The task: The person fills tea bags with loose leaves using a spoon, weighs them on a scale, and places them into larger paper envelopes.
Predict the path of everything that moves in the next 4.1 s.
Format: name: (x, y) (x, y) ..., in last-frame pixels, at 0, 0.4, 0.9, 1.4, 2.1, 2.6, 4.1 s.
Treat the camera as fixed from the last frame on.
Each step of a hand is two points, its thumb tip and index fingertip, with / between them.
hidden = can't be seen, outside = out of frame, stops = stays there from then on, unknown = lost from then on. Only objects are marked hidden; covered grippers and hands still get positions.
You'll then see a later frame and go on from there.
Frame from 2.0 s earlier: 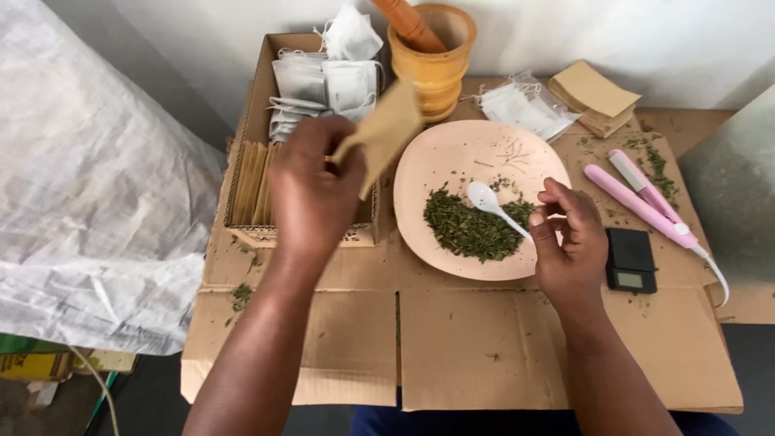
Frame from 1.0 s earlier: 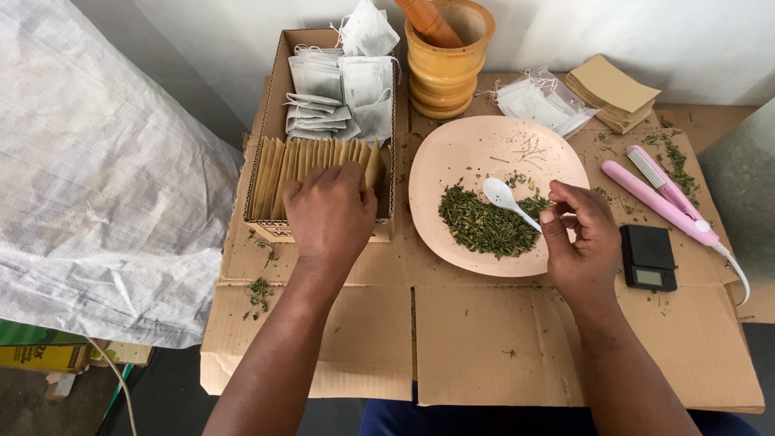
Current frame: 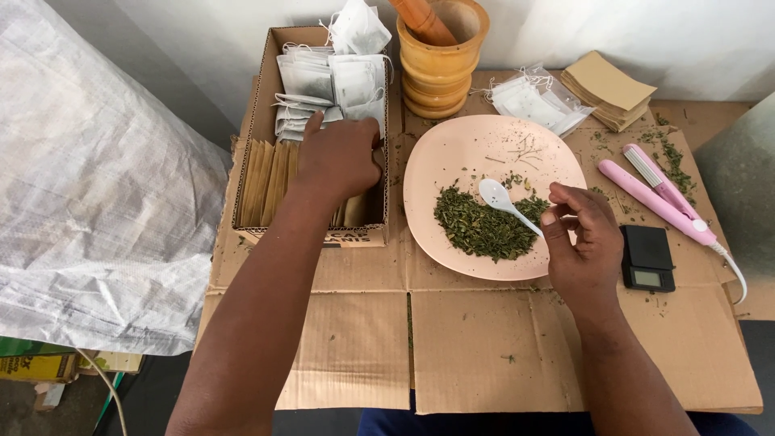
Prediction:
brown paper envelope: (357, 203) (355, 211) (357, 206) (364, 187) stops
left hand: (373, 156)/(371, 148) (369, 166)/(370, 152) (375, 157)/(377, 139) (297, 102)/(299, 98) (298, 140)/(313, 140) (297, 146)/(296, 139) (307, 132)/(305, 141)
right hand: (553, 210)/(556, 184) (549, 211)/(555, 185) (547, 211)/(552, 186) (536, 222)/(539, 196) (518, 230)/(521, 212) (462, 187)/(454, 165) (462, 190)/(456, 173)

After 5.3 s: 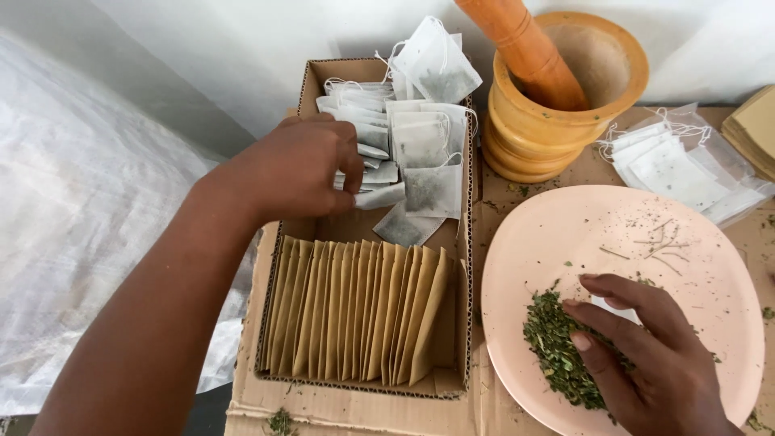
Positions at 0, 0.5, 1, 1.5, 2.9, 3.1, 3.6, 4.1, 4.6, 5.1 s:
white filled tea bag: (367, 178) (379, 164) (556, 237) (695, 350) (663, 355) (653, 351) (662, 365) (656, 356) (656, 349) (653, 342)
left hand: (345, 204)/(348, 198) (356, 163)/(360, 161) (527, 206)/(566, 191) (764, 380)/(752, 276) (669, 369)/(654, 327) (635, 347)/(639, 329) (656, 361)/(656, 356) (653, 358)/(656, 341) (644, 350)/(650, 341) (640, 346)/(637, 339)
right hand: (583, 335)/(572, 304) (592, 336)/(579, 307) (651, 331)/(661, 270) (686, 364)/(724, 312) (700, 359)/(721, 334) (693, 358)/(716, 333) (687, 362)/(712, 337) (688, 359)/(718, 333) (699, 356)/(734, 329) outside

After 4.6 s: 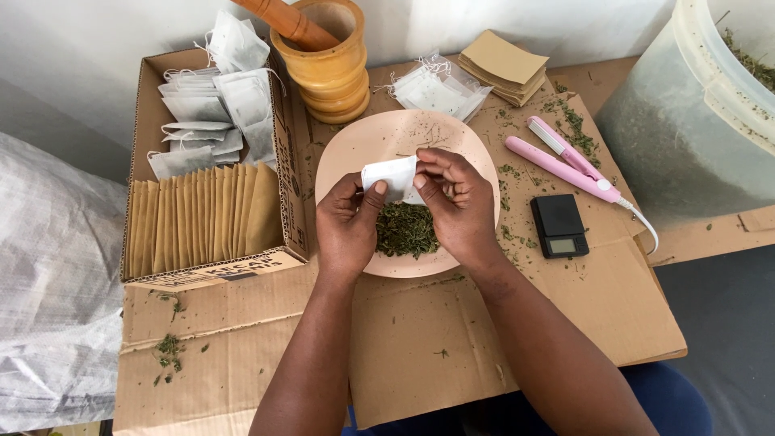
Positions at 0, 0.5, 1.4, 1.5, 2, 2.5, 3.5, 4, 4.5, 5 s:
white filled tea bag: (391, 179) (389, 176) (395, 177) (395, 177) (398, 178) (399, 179) (592, 191) (600, 198) (614, 194) (604, 192)
left hand: (384, 181)/(388, 176) (381, 180)/(380, 177) (380, 180)/(378, 174) (381, 180)/(379, 175) (383, 183)/(381, 177) (381, 184)/(380, 179) (559, 192)/(558, 190) (563, 197)/(560, 190) (553, 194)/(556, 195) (602, 231)/(565, 231)
right hand: (417, 177)/(421, 150) (521, 153)/(521, 139) (604, 246)/(585, 237) (604, 247)/(585, 238) (616, 237)/(603, 221) (613, 234)/(601, 220) (578, 214)/(598, 179) (587, 217)/(609, 186) (600, 215)/(619, 188) (587, 214)/(604, 190)

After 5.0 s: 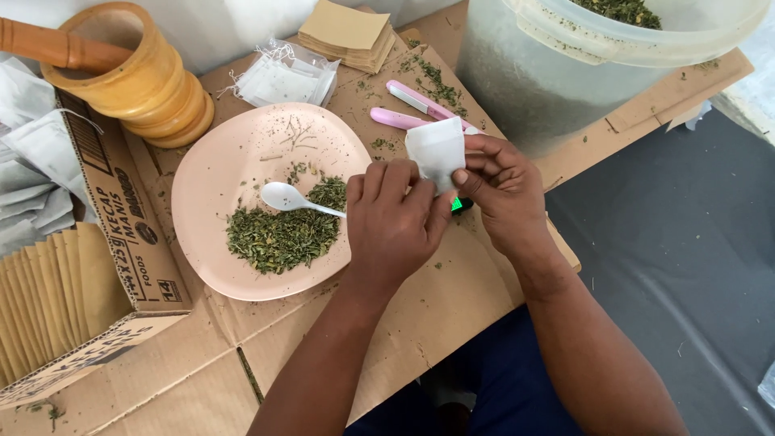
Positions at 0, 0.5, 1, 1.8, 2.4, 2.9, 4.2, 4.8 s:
white filled tea bag: (437, 153) (453, 150) (443, 163) (440, 170) stops
left hand: (455, 189)/(428, 198) (413, 182)/(419, 172) (410, 180)/(412, 166) (402, 180)/(404, 166) (402, 179)/(404, 166) (405, 178)/(407, 168) stops
right hand: (451, 171)/(459, 142) (470, 163)/(477, 136) (460, 169)/(462, 144) (490, 161)/(487, 148) (494, 158)/(490, 147) (494, 158)/(490, 148) (491, 161)/(488, 149) (476, 162)/(469, 151)

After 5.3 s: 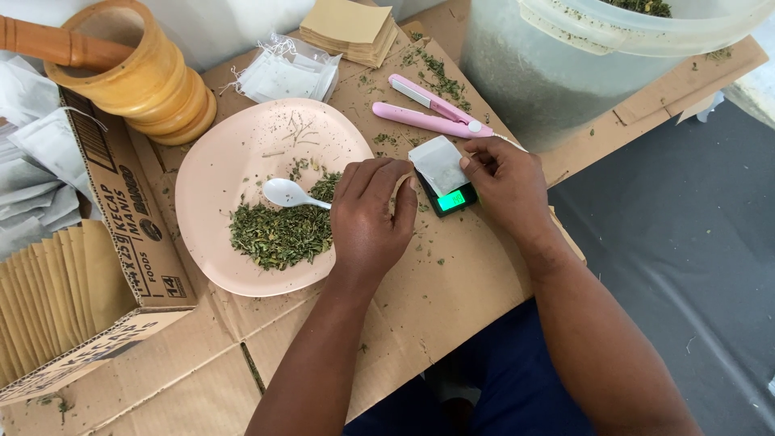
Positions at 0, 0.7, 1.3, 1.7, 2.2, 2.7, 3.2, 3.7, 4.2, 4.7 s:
white filled tea bag: (440, 165) (444, 150) (249, 208) (186, 230) (188, 235) (206, 234) (208, 240) (179, 240) (203, 218) (212, 217)
white plastic spoon: (304, 199) (304, 199) (304, 199) (304, 199) (303, 202) (279, 158) (236, 186) (247, 190) (265, 172) (274, 183)
left hand: (409, 176)/(412, 166) (399, 172)/(399, 154) (276, 193)/(265, 189) (208, 214)/(208, 210) (217, 218)/(219, 213) (232, 221)/(232, 212) (234, 225)/(231, 207) (238, 222)/(194, 183) (247, 223)/(193, 182) (254, 226)/(220, 190)
right hand: (470, 156)/(465, 145) (480, 153)/(467, 146) (318, 194)/(312, 185) (334, 166)/(327, 155) (330, 203)/(323, 196) (319, 147)/(309, 143) (296, 141)/(267, 168) (284, 168)/(261, 175) (316, 147)/(285, 159) (303, 168)/(279, 171)

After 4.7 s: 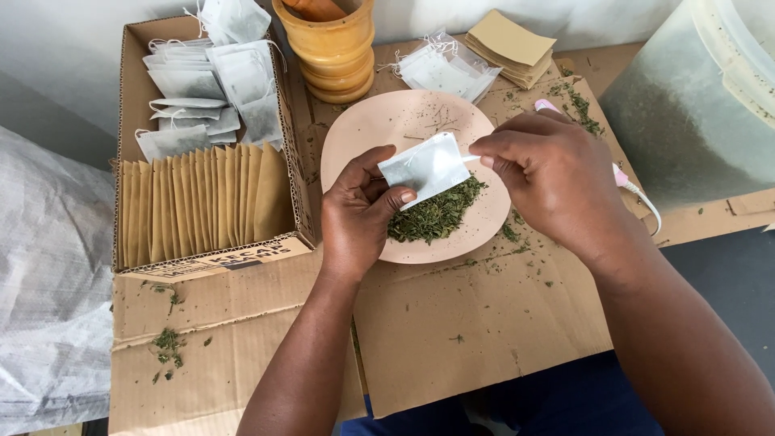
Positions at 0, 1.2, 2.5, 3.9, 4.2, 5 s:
white filled tea bag: (424, 170) (421, 168) (418, 168) (418, 170) (416, 166) (400, 155)
white plastic spoon: (466, 159) (472, 154) (474, 152) (481, 156) (487, 151) (474, 166)
left hand: (413, 192)/(392, 151) (409, 187)/(391, 153) (402, 185)/(386, 151) (403, 183)/(384, 151) (401, 183)/(379, 147) (384, 175)/(369, 144)
right hand: (489, 154)/(471, 150) (496, 153)/(483, 141) (505, 153)/(495, 141) (513, 157)/(500, 147) (518, 156)/(509, 142) (509, 168)/(496, 162)

